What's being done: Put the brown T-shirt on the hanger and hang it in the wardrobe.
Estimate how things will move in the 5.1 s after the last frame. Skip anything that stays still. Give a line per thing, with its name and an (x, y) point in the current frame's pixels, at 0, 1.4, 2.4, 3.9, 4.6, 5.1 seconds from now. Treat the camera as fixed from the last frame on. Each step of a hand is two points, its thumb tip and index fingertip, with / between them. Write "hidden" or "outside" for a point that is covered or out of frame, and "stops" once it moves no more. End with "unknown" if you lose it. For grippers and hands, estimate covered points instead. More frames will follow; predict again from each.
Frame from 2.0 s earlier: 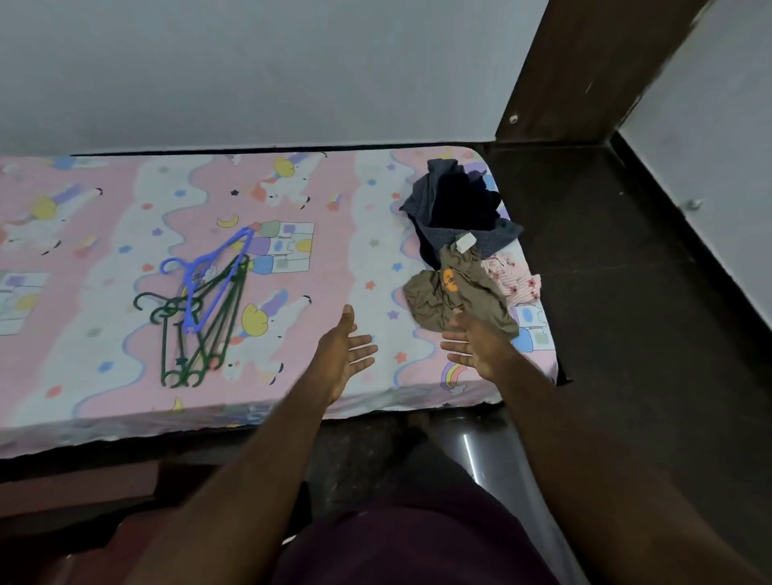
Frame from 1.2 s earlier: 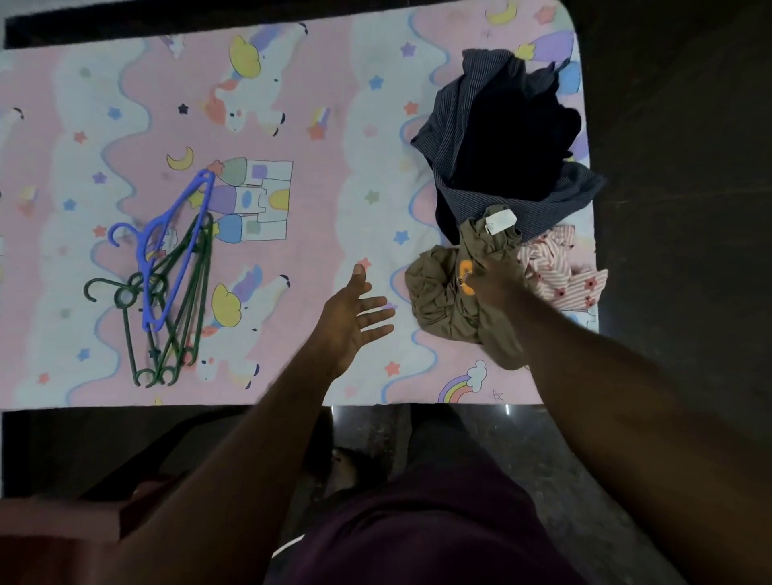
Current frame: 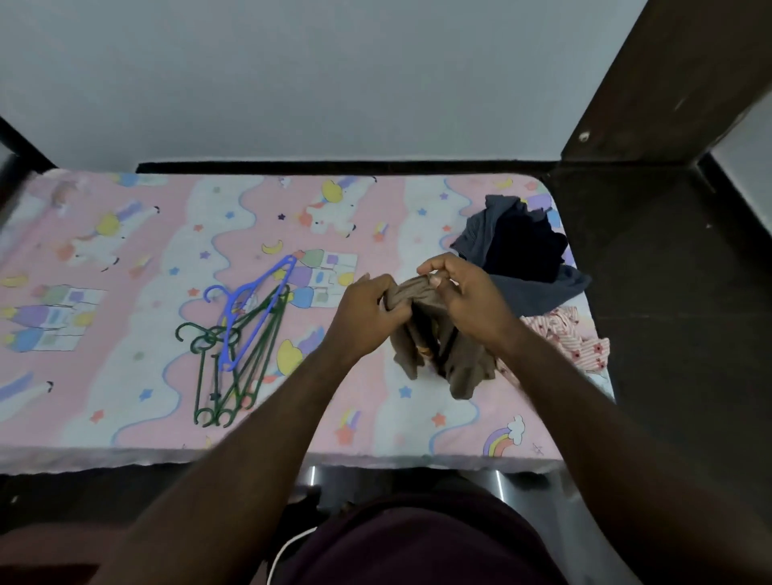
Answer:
brown T-shirt with orange print: (439, 335) (334, 291) (380, 258) (380, 373) (368, 346) (354, 304)
left hand: (405, 306)/(395, 308) (203, 252)/(210, 262) (219, 200)/(237, 192) (281, 422)/(284, 415) (271, 462)/(275, 454) (212, 308)/(225, 300)
right hand: (436, 277)/(420, 275) (428, 136)/(394, 139) (459, 163)/(459, 176) (484, 334)/(485, 333) (491, 336)/(489, 338) (452, 222)/(428, 215)

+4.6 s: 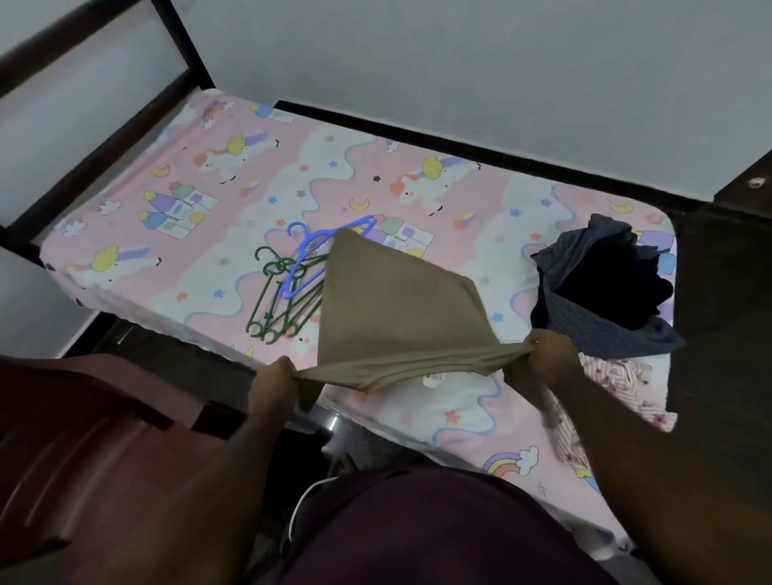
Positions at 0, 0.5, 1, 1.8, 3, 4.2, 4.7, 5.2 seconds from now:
brown T-shirt with orange print: (404, 320) (401, 272) (398, 156) (403, 243) (455, 195) (384, 271) (382, 270) (405, 313)
left hand: (286, 384)/(292, 379) (277, 232)/(291, 230) (169, 73)/(190, 67) (273, 168)/(259, 172) (276, 64)/(299, 85) (215, 200)/(216, 184) (206, 260)/(200, 239) (259, 239)/(263, 228)
right hand: (530, 355)/(528, 358) (529, 224)/(507, 210) (610, 27)/(588, 44) (586, 90)/(588, 122) outside/(627, 0) (566, 232)/(547, 208) (535, 282)/(544, 262) (538, 239)/(538, 215)

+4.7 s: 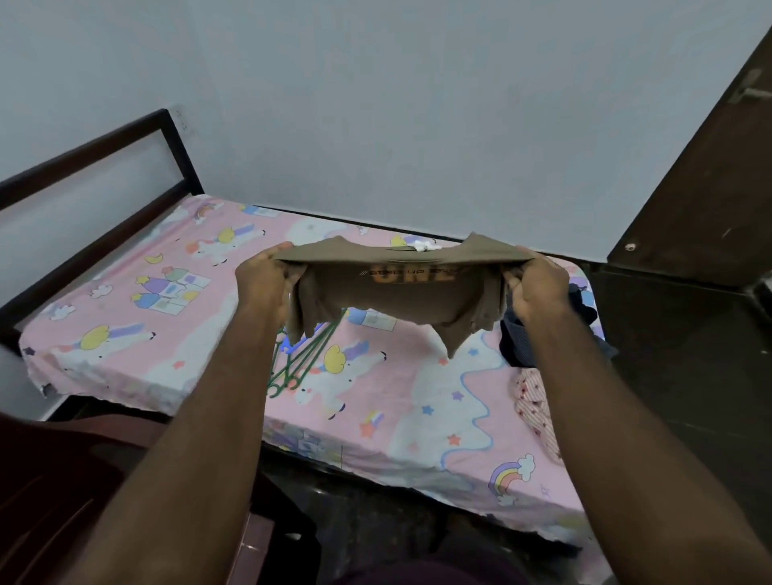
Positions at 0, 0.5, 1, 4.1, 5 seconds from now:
brown T-shirt with orange print: (401, 283) (412, 330) stops
blue plastic hanger: (289, 345) (289, 345) (289, 345) (289, 345) (322, 303)
left hand: (294, 266)/(297, 249) (312, 265)/(319, 254) (366, 273)/(349, 264) (317, 380)/(312, 381) (292, 337)/(296, 338)
right hand: (510, 262)/(513, 246) (502, 251)/(500, 234) (467, 283)/(464, 278) (434, 381)/(440, 373) (381, 410)/(381, 389)

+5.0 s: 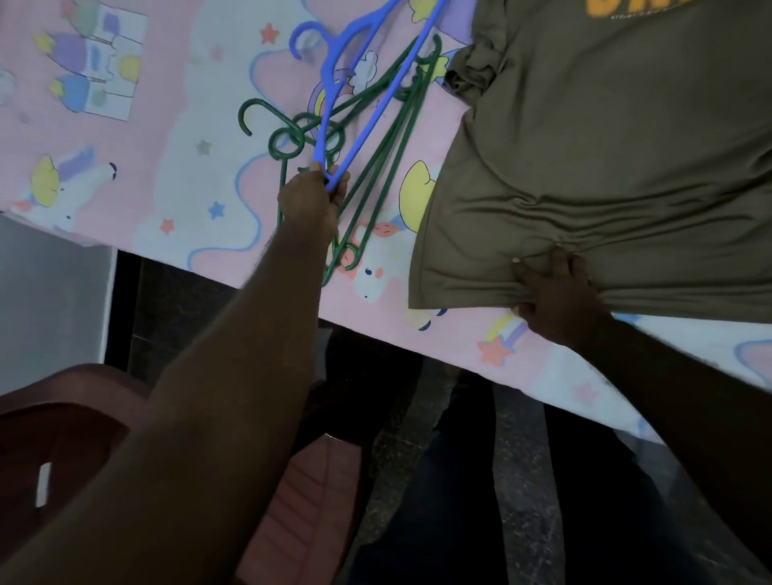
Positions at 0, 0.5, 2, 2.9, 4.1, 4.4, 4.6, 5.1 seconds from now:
brown T-shirt with orange print: (615, 133) (615, 133) (660, 188) (658, 199) (662, 186) (680, 188) (665, 174) (703, 197)
blue plastic hanger: (368, 72) (720, 175) (722, 439) (696, 459) (703, 466) (688, 438) (709, 391) (631, 314)
left hand: (321, 170)/(330, 174) (517, 320)/(526, 326) (566, 306)/(564, 300) (596, 302)/(581, 291) (599, 249)/(590, 255) (642, 279)/(604, 257) (560, 269)/(552, 249) (579, 255)/(551, 265)
right hand: (517, 306)/(518, 259) (705, 218)/(677, 222) (735, 362)/(713, 401) (726, 402)/(709, 389) (717, 415)/(709, 388) (726, 375)/(715, 362) outside (705, 328)/(689, 322)

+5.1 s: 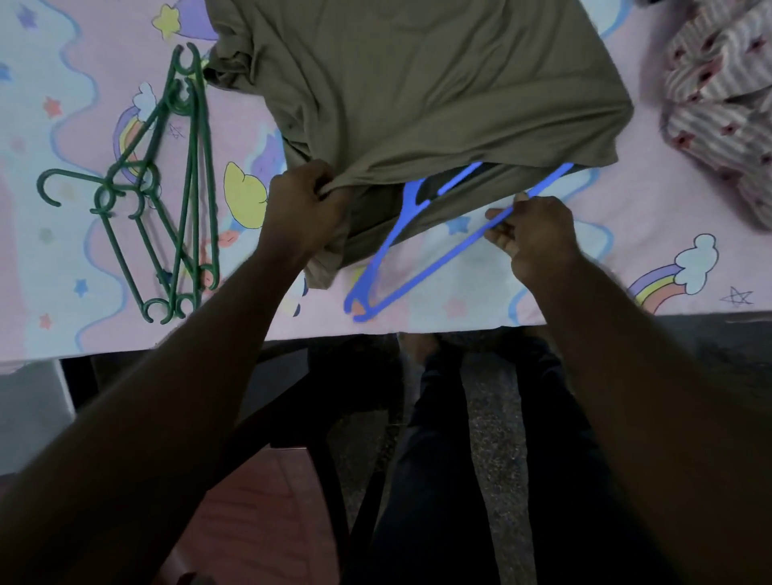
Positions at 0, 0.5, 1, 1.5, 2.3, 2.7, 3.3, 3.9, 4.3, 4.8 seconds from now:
brown T-shirt with orange print: (428, 84) (413, 96) (415, 104) (405, 116) (391, 105) outside hidden (303, 5) (391, 121) outside
left hand: (343, 184)/(329, 204) (276, 224)/(279, 202) (271, 263)/(264, 250) (270, 269)/(277, 255) (299, 331)/(296, 330) (60, 359)/(49, 354) outside outside (198, 385)/(205, 397) (119, 337)/(79, 367)
right hand: (518, 200)/(504, 201) (462, 190)/(456, 193) (564, 144)/(563, 140) (585, 178)/(599, 145) (626, 244)/(612, 249) outside unknown

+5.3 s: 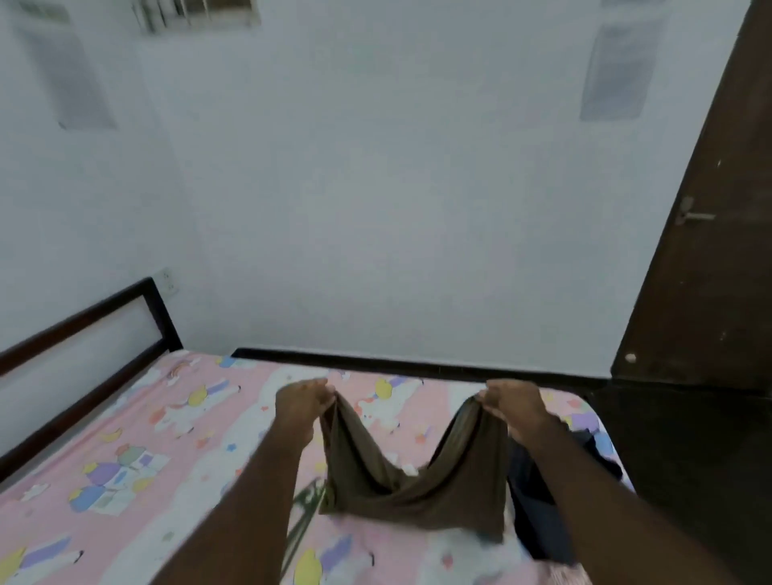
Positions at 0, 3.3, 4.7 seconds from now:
brown T-shirt with orange print: (416, 495) (401, 436) outside
left hand: (331, 392)/(329, 382) (245, 320)/(242, 313) (268, 561)/(267, 566)
right hand: (483, 402)/(486, 394) (520, 278)/(519, 276) (523, 523)/(524, 539)

